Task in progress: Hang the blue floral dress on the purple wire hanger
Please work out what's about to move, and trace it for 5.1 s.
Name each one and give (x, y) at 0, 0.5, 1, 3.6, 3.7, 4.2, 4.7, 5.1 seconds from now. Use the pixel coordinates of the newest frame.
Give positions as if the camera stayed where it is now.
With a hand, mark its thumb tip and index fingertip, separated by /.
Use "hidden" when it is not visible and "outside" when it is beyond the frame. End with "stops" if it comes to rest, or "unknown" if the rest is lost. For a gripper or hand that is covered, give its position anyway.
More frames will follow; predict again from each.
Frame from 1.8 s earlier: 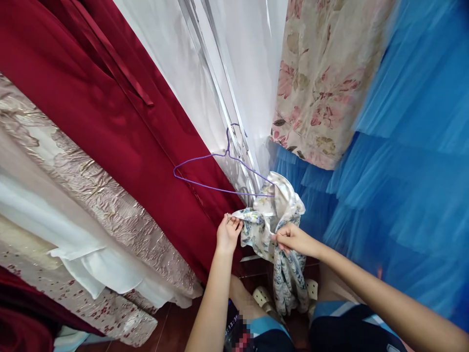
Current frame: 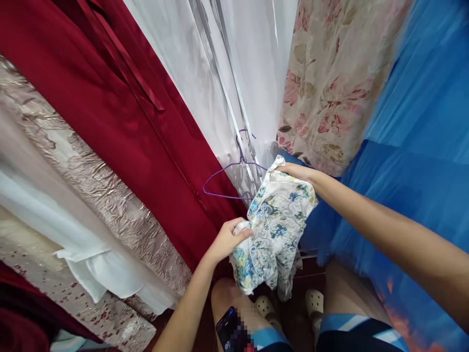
blue floral dress: (274, 225) (267, 209) (271, 222) (267, 237) (268, 237) (265, 232) (275, 231) (280, 225)
left hand: (254, 233)/(252, 230) (200, 196)/(202, 194) (219, 180)/(222, 182) (251, 260)/(265, 247) (261, 264)/(270, 250) (265, 267)/(260, 253) (271, 269)/(263, 261) (287, 270)/(290, 273)

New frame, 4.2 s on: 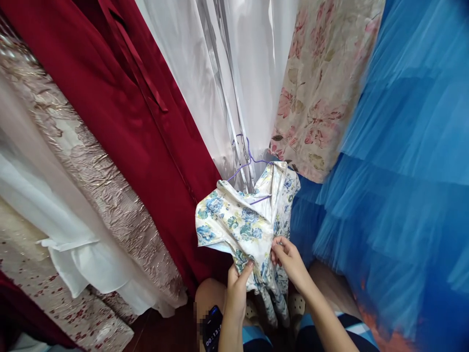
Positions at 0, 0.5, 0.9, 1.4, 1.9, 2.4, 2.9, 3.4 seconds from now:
blue floral dress: (253, 230) (261, 229) (266, 224) (254, 224) (261, 237) (264, 212) (279, 229) (285, 264)
left hand: (250, 261)/(247, 250) (256, 263)/(249, 255) (270, 264)/(272, 268) (273, 279)/(283, 271) (247, 188)/(250, 177) (210, 168)/(215, 170) (232, 213)/(233, 219) (274, 221)/(281, 225)
right hand: (270, 242)/(273, 248) (269, 258)/(273, 265) (269, 257)/(271, 268) (260, 184)/(263, 195) (260, 186)/(262, 190) (261, 205)/(266, 211) (285, 216)/(285, 224) (286, 228)/(278, 236)

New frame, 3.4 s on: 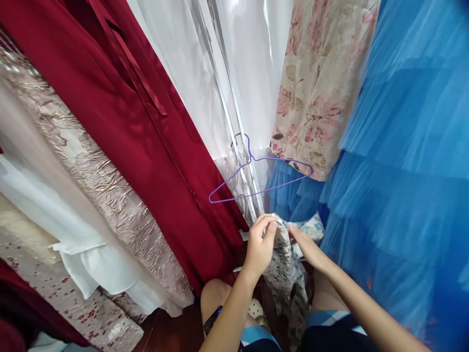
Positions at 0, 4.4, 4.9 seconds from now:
blue floral dress: (287, 264) hidden (249, 249)

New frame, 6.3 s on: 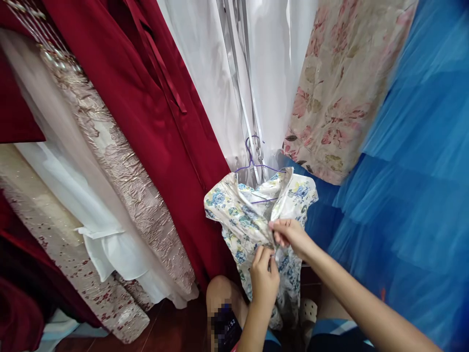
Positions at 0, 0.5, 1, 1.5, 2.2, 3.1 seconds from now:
blue floral dress: (262, 225) (264, 223) (264, 227) (267, 225) (275, 270) (278, 225)
left hand: (271, 258)/(278, 260) (277, 254)/(284, 248) (251, 173)/(253, 178) (212, 199)/(215, 200) (280, 224)/(283, 221) (232, 222)/(233, 225)
right hand: (266, 222)/(273, 235) (259, 173)/(259, 179) (259, 189)/(266, 193) (270, 214)/(276, 220) unknown

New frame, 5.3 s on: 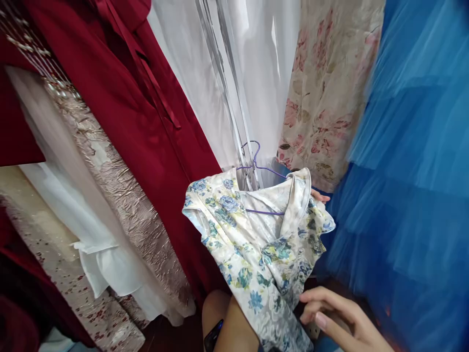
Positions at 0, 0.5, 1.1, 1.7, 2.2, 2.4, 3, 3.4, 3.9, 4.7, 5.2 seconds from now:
blue floral dress: hidden (259, 251) (262, 244) (260, 248) (261, 248) (262, 249) (266, 236) (270, 229) (260, 237) (269, 235) (269, 217)
right hand: (315, 314)/(299, 301) (294, 328)/(284, 323) (289, 285)/(288, 287) (276, 272)/(283, 282) (278, 275)/(286, 285) (280, 275)/(284, 287) (280, 280)/(281, 290) (283, 269)/(285, 281) (261, 195)/(263, 199) (265, 191)/(267, 195) (271, 226)/(272, 230)

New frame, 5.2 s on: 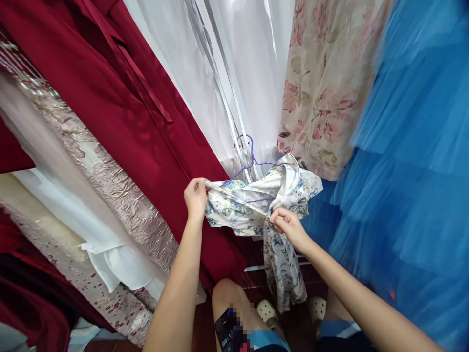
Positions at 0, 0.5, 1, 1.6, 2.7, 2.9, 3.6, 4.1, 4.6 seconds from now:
blue floral dress: (270, 210) (289, 234) (295, 254) (316, 293) (264, 233) (266, 235) (267, 243) (259, 242) (259, 244)
left hand: (205, 182)/(207, 183) (240, 213)/(243, 216) (285, 221)/(290, 223) (292, 312)/(296, 307) (217, 197)/(217, 202) (220, 198)/(220, 203) (222, 202)/(221, 206) (204, 211)/(207, 210) (230, 191)/(230, 185)
right hand: (272, 220)/(273, 224) (303, 228)/(306, 235) (294, 238)/(289, 242) (295, 221)/(301, 226) (280, 199)/(278, 200) (282, 202)/(278, 201) (280, 210)/(271, 200) (276, 211)/(272, 203) (280, 216)/(276, 198)

